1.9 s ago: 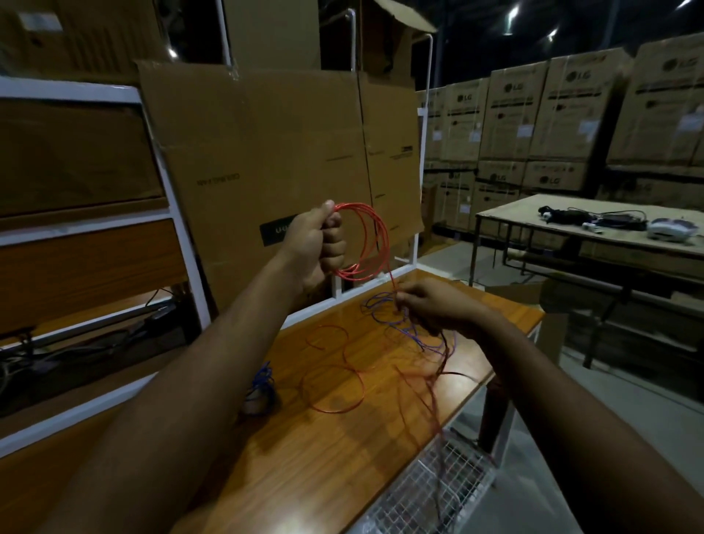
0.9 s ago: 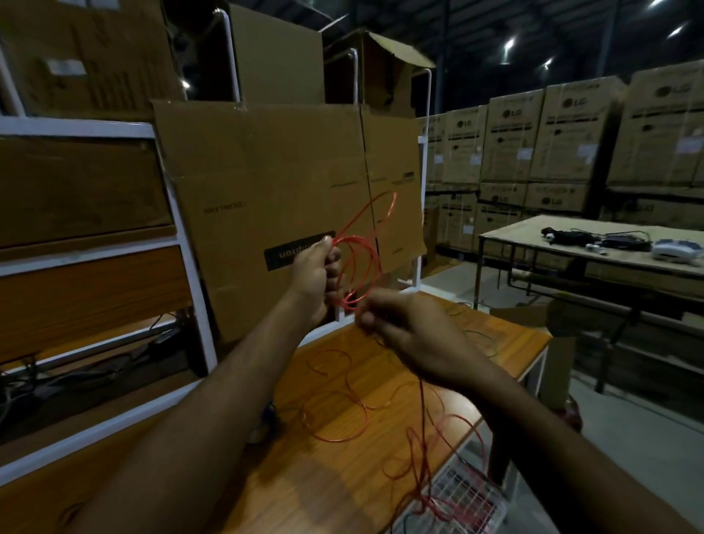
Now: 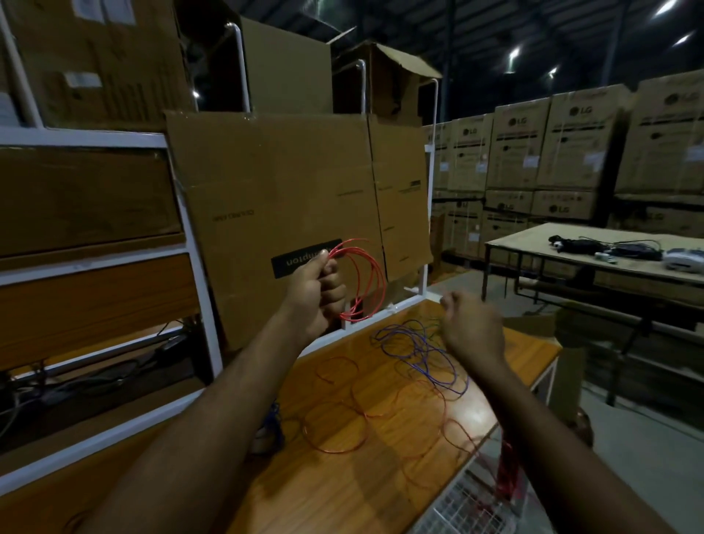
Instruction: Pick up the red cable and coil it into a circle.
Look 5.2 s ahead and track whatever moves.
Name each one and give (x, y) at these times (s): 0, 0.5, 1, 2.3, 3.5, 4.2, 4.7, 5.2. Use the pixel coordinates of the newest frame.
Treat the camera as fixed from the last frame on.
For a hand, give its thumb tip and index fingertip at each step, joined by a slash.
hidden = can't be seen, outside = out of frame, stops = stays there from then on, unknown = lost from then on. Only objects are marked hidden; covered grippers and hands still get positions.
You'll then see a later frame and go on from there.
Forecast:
red cable: (367, 284) (376, 288) (358, 286) (363, 279) (384, 308) (377, 280) (359, 303) (376, 309)
left hand: (324, 254)/(328, 273) (334, 254)/(338, 275) (316, 258)/(319, 277) (318, 249)/(323, 267) (344, 261)/(338, 284) (333, 245)/(333, 266) (355, 255)/(364, 275) (361, 261)/(358, 283)
right hand: (449, 296)/(447, 303) (365, 357)/(342, 365) (445, 271)/(439, 271) (402, 326)/(392, 324) (392, 259)/(379, 303) (393, 360)/(390, 357) (378, 270)/(375, 266) (385, 251)/(383, 269)

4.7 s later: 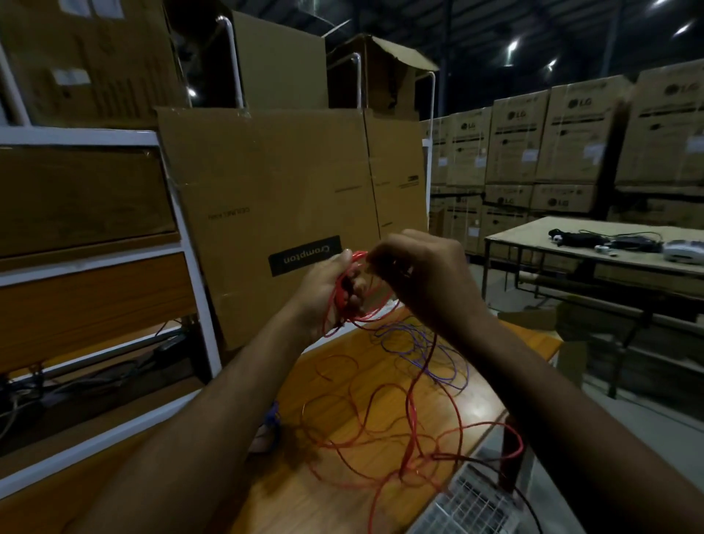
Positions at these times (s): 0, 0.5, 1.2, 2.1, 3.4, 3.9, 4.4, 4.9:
red cable: (354, 299) (372, 305) (382, 301) (373, 275) (377, 331) (381, 329) (361, 294) (339, 268)
left hand: (350, 251)/(359, 271) (356, 258)/(354, 279) (344, 258)/(333, 278) (341, 257)/(338, 280) (350, 257)/(354, 285) (355, 262)/(349, 295) (321, 246)/(317, 271) (291, 225)/(295, 248)
right hand: (373, 266)/(370, 262) (381, 246)/(379, 264) (396, 276)/(376, 299) (363, 328)/(334, 316) (397, 251)/(386, 268) (383, 269)/(382, 304) (398, 336)/(393, 347) (396, 352)/(382, 342)

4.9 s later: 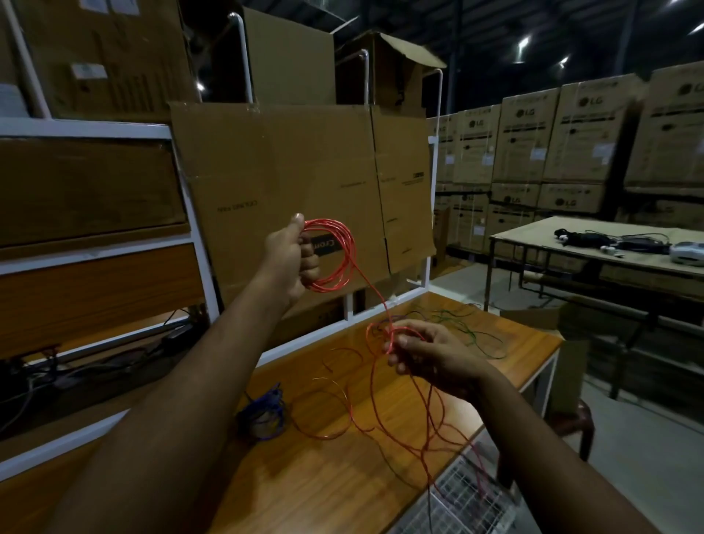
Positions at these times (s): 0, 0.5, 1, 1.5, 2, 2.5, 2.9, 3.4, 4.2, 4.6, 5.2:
red cable: (343, 260) (360, 276) (378, 284) (370, 292) (377, 295) (369, 256) (371, 254) (362, 263) (358, 274) (361, 272) (381, 308)
left hand: (298, 217)/(302, 239) (322, 232)/(327, 253) (351, 234)/(358, 256) (320, 231)/(338, 258) (312, 226)/(330, 247) (334, 210)/(347, 227) (330, 208)/(332, 234) (318, 217)/(316, 242) (313, 237)/(316, 262) (320, 234)/(323, 256) (362, 235)/(367, 264)
right hand: (396, 341)/(383, 331) (416, 295)/(407, 307) (408, 275)/(406, 281) (390, 280)/(386, 286) (376, 338)/(382, 329) (396, 318)/(401, 307) (403, 292)/(389, 297) (398, 310)/(384, 315) (462, 284)/(456, 273) (386, 351)/(372, 356) (382, 232)/(388, 239)

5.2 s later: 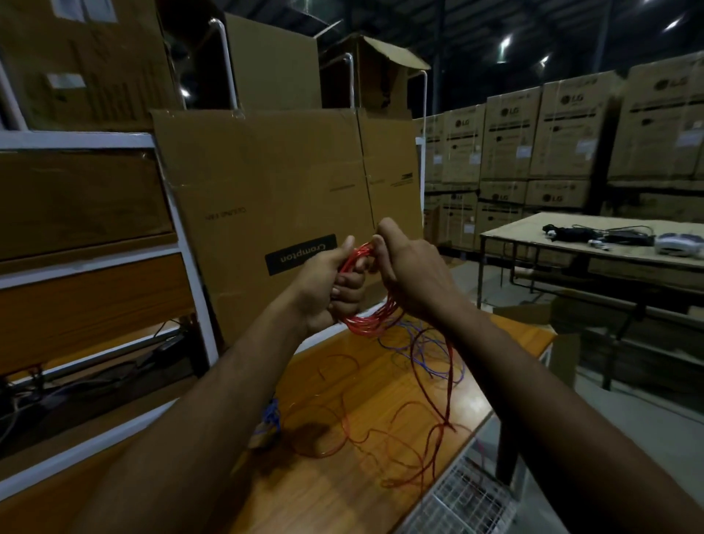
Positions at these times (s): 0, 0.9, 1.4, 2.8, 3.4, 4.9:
red cable: (374, 313) (373, 271) (370, 257) (531, 324) (316, 400) (408, 391)
left hand: (352, 239)/(358, 269) (331, 233)/(329, 252) (322, 222)/(324, 240) (483, 279)/(486, 304) (276, 370)/(279, 392) (369, 357)/(368, 378)
right hand: (372, 236)/(379, 243) (417, 354)/(407, 350) (423, 356)/(406, 344) (579, 443)/(566, 444) (371, 457)/(363, 441) (424, 435)/(408, 459)

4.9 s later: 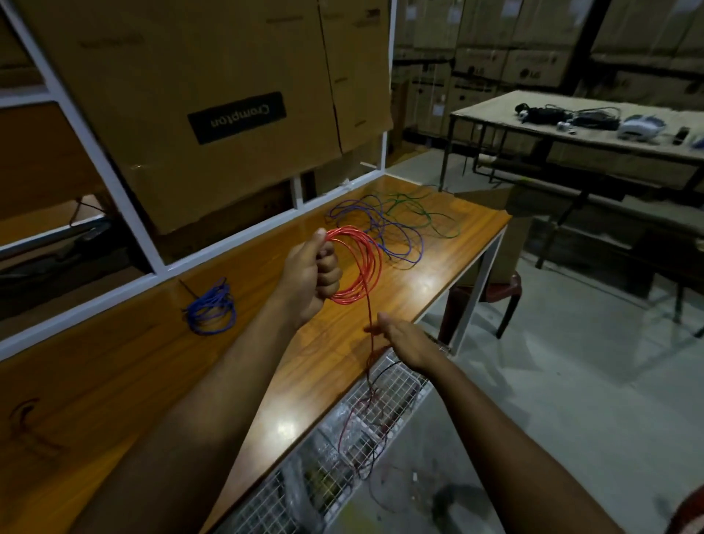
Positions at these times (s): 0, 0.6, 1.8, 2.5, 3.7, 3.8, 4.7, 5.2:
red cable: (365, 269) (400, 142) (334, 215) (362, 309) (387, 328) (390, 329) (350, 255) (314, 220)
left hand: (323, 233)/(321, 255) (343, 93)/(339, 123) (307, 176)/(314, 201) (347, 288)/(351, 315) (369, 290)/(362, 316) (372, 290)/(366, 317) (314, 223)/(325, 245) (271, 194)/(287, 214)
right hand: (381, 310)/(364, 331) (401, 285)/(393, 286) (448, 223)/(432, 235) (412, 278)/(406, 281) (456, 306)/(449, 305) (449, 297)/(441, 297) (396, 379)/(386, 372) (488, 409)/(500, 407)

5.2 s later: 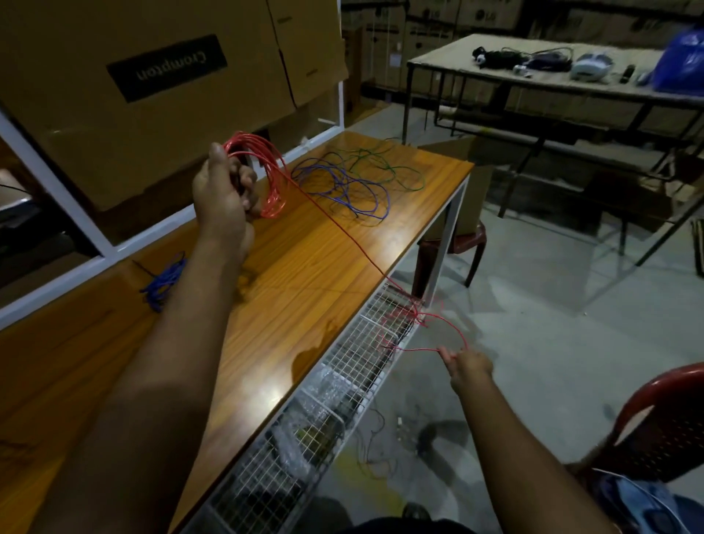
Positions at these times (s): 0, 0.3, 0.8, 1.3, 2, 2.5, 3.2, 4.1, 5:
red cable: (271, 176) (275, 185) (317, 253) (299, 222) (331, 227) (334, 238) (367, 312) (422, 209) (375, 241)
left hand: (215, 146)/(236, 168) (230, 158)/(252, 178) (288, 227)/(304, 240) (268, 189)/(286, 208) (310, 198)/(319, 222) (327, 219)/(322, 246) (353, 247)/(352, 273) (324, 295)/(339, 307) (364, 141)/(377, 194)
right hand: (461, 348)/(472, 345) (429, 351)/(435, 354) (425, 313)/(413, 311) (440, 292)/(426, 297) (431, 252)/(419, 263) (429, 243)/(412, 227) (345, 271)/(351, 267) (460, 152)/(444, 174) (386, 156)/(388, 189)

